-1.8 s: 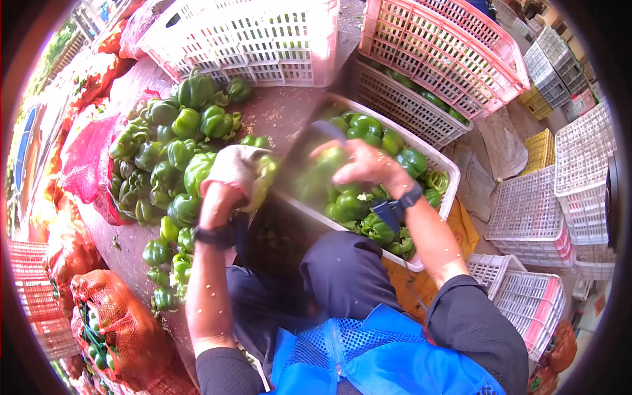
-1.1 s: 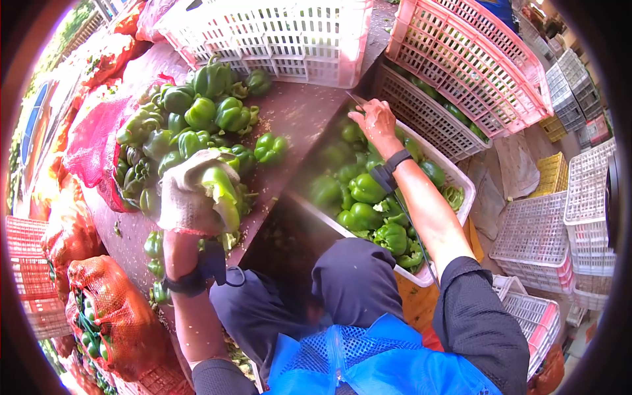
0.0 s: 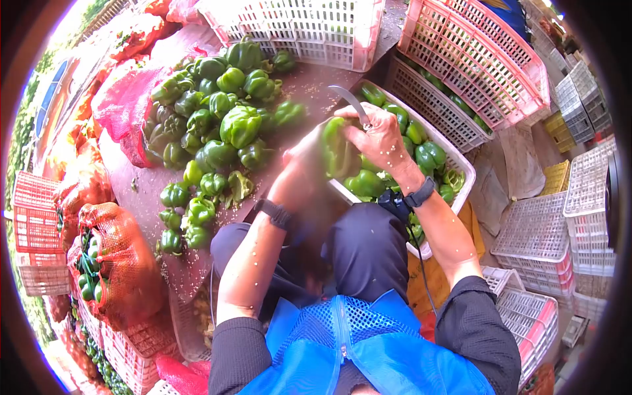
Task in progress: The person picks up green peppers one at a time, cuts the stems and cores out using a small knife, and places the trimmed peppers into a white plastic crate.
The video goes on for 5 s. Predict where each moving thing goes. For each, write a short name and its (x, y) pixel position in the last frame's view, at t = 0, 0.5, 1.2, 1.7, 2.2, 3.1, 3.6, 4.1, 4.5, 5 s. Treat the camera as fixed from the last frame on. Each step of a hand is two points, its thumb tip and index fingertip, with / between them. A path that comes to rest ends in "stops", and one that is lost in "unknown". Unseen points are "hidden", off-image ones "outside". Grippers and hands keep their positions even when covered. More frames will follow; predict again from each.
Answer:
small curved knife: (355, 105) (404, 113) (411, 104) (433, 92) (253, 95) (266, 91) (287, 77) (368, 95) (389, 103) (366, 119)
green pepper half: (338, 148) (375, 156) (375, 156) (375, 156) hidden hidden hidden hidden hidden hidden
large green bell pepper: (241, 126) (241, 126) (241, 126) (241, 126) (241, 125) (260, 126) (230, 113) (206, 118) (215, 123) (213, 127)
green pepper half: hidden hidden hidden hidden hidden hidden (255, 108) (330, 112) (357, 111) (357, 125)
left hand: (342, 122)/(362, 122) (368, 112)/(363, 115) (383, 102)/(381, 96) (379, 98)/(381, 93) (213, 115)/(217, 97) (246, 124)/(245, 115) (226, 154)/(218, 126) (184, 119)/(196, 108) (187, 124)/(207, 109) (181, 126)/(206, 111)
right hand: (348, 125)/(341, 112) (390, 132)/(393, 118) (395, 112)/(396, 107) (408, 97)/(408, 94) (266, 117)/(263, 93) (252, 118)/(250, 108) (263, 91)/(263, 85) (342, 99)/(343, 95) (368, 103)/(369, 106) (360, 135)/(366, 116)

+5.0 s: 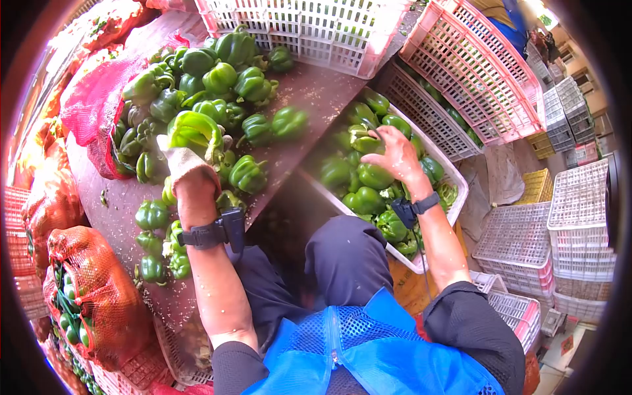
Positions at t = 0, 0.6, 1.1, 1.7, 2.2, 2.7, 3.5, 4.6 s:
small curved knife: (373, 134) (371, 106) (354, 112) (333, 99) (337, 119) (295, 149) (297, 109) (402, 127)
large green bell pepper: (195, 133) (195, 134) (200, 133) (287, 140) (303, 119) (298, 166) (299, 153) (376, 127)
green pepper half: (363, 139) (349, 123) (346, 130) hidden hidden hidden hidden hidden
left hand: (160, 136)/(191, 116) (163, 139)/(193, 122) (170, 135)/(203, 120) (270, 132)/(280, 119) (309, 129)/(263, 90) (280, 148)/(290, 135) (276, 140)/(276, 139) (281, 122)/(295, 115)
right hand: (366, 152)/(373, 131) (354, 125)/(360, 112) (348, 124)/(351, 120) (325, 141)/(332, 103) (310, 138)/(311, 142) (298, 166)/(287, 147) (285, 132)/(289, 122) (375, 144)/(379, 132)

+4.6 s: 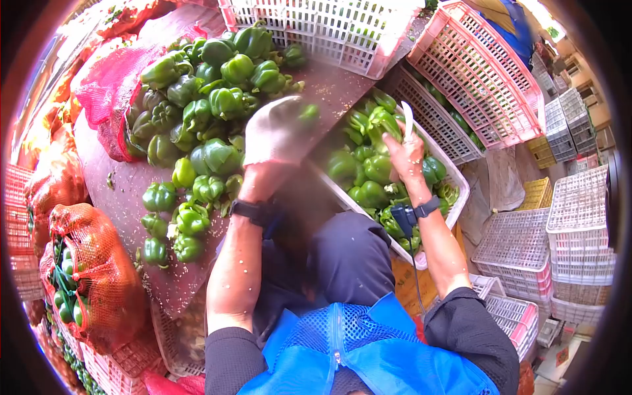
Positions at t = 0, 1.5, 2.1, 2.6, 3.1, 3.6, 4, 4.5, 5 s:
small curved knife: (408, 124) (304, 138) (287, 116) (269, 93) (294, 105) (324, 121) (348, 121) (361, 126) (430, 155)
green bell pepper: (228, 103) (228, 103) (223, 96) (249, 118) (275, 113) (306, 126) (322, 135) (331, 140) (406, 161)
left hand: (298, 108)/(311, 103) (165, 114)/(175, 108) (170, 176)/(181, 173) (258, 128)/(256, 105) (285, 131)/(276, 113) (298, 134)/(298, 110) (313, 143)/(306, 130) (298, 132)/(294, 138) (348, 167)/(344, 165)
right hand: (382, 139)/(386, 129) (312, 159)/(311, 134) (227, 107)/(222, 76) (255, 117)/(261, 125) (299, 137)/(303, 140) (316, 140)/(315, 104) (325, 144)/(318, 123) (345, 135)/(335, 129) (423, 154)/(406, 152)

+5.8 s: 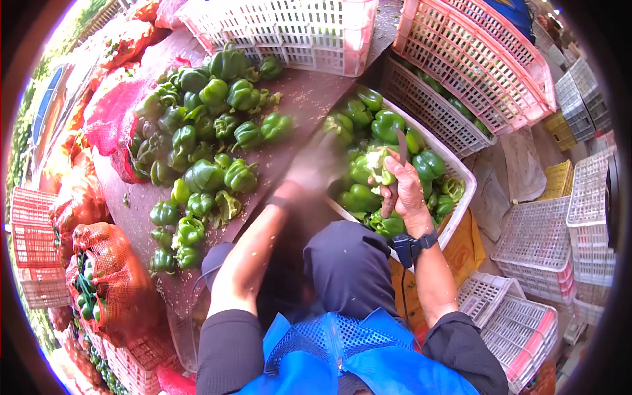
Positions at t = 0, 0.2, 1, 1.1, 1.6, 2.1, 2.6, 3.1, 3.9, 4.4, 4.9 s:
small curved knife: (401, 156) (407, 159) (398, 162) (395, 161) (398, 157) (376, 134) (375, 120) (316, 114) (302, 134) (302, 145) (339, 150)
green bell pepper: (380, 166) (386, 172) (377, 173) (374, 173) (375, 166) (352, 163) (368, 129) hidden hidden hidden hidden
green bell pepper: hidden hidden hidden hidden hidden hidden hidden hidden (289, 155) (276, 159) (303, 177)
left hand: (342, 167)/(339, 159) (345, 148)/(347, 135) (338, 159)/(340, 143) (340, 156)/(340, 142) (348, 149)/(343, 134) (344, 156)/(349, 139) (211, 108)/(220, 98) (169, 288)/(173, 280) (292, 164)/(295, 146) (259, 154)/(263, 140) (246, 142)/(256, 141)
right hand: (390, 161)/(379, 151) (396, 166)/(384, 156) (389, 166)/(375, 161) (386, 166)/(373, 161) (383, 162)/(373, 150) (348, 150)/(342, 140) (359, 135)/(365, 117) (309, 139)/(315, 110) (285, 161)/(285, 159) (275, 175)/(280, 162) (320, 176)/(310, 156)

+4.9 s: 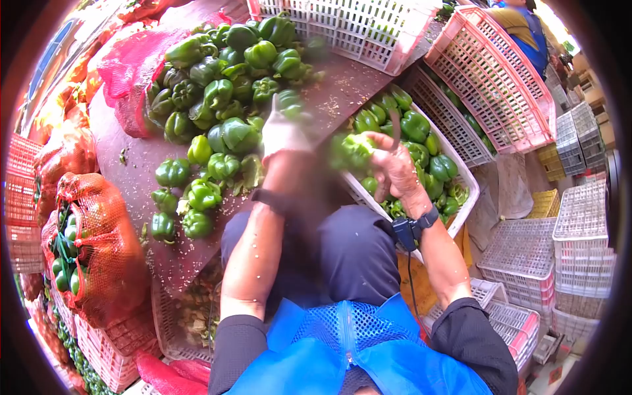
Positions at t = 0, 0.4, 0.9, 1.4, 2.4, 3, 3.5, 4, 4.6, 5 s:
small curved knife: (395, 132) (435, 153) (439, 158) (402, 149) (365, 148) (386, 132) (381, 88) (385, 138) (384, 135) (405, 133)
green bell pepper: (355, 151) (399, 159) (411, 162) (374, 153) (363, 160) (359, 158) (348, 143) (364, 150) (348, 150) hidden
pale pepper stem core: hidden hidden hidden hidden hidden (360, 147) (362, 101) (331, 103) stops
left hand: (296, 107)/(306, 109) (371, 157)/(367, 157) (378, 171)/(376, 168) (376, 151)/(381, 141) (353, 171)/(354, 157) (351, 169)/(346, 152) (340, 127)/(348, 128) (358, 131)/(364, 125) (335, 128)/(345, 127) (382, 161)/(384, 146)
right hand: (375, 153)/(364, 134) (415, 163)/(408, 145) (424, 163)/(417, 147) (382, 168)/(384, 140) (368, 168)/(360, 152) (363, 155)/(357, 143) (363, 108)/(364, 94) (367, 154)/(372, 139) (377, 152)/(383, 137) (394, 147)/(393, 140)

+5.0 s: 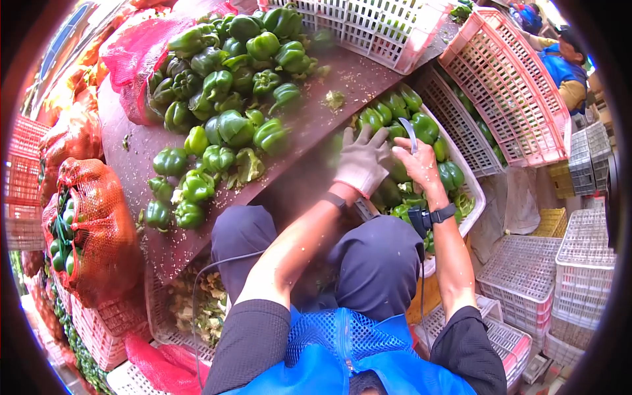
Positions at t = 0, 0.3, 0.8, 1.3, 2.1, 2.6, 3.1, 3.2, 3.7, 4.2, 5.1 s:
small curved knife: (411, 136) (404, 132) (381, 128) (356, 120) (398, 140) (385, 144) (260, 187) (272, 185) (328, 154) (384, 139) (439, 155)
small green bell pepper: (190, 214) (190, 214) (190, 214) (190, 214) (192, 199) (194, 190) (250, 183) (260, 182) (298, 176) (349, 152) (399, 145)
left hand: (384, 164)/(386, 148) (387, 161)/(391, 144) (366, 161)/(345, 139) (363, 141)/(355, 134) (197, 194)/(200, 186) (179, 207)/(178, 198) (226, 191)/(230, 181) (239, 188)/(240, 175) (275, 137)/(297, 138) (365, 156)/(348, 126) (392, 145)/(391, 136)
right hand: (397, 149)/(397, 142) (393, 147)/(393, 143) (372, 142)/(373, 131) (355, 134)/(355, 129) (378, 149)/(369, 151) (366, 157)/(358, 167) (258, 205)/(267, 228) (270, 205)/(276, 226) (319, 180)/(315, 139) (349, 164)/(353, 134) (412, 157)/(405, 146)

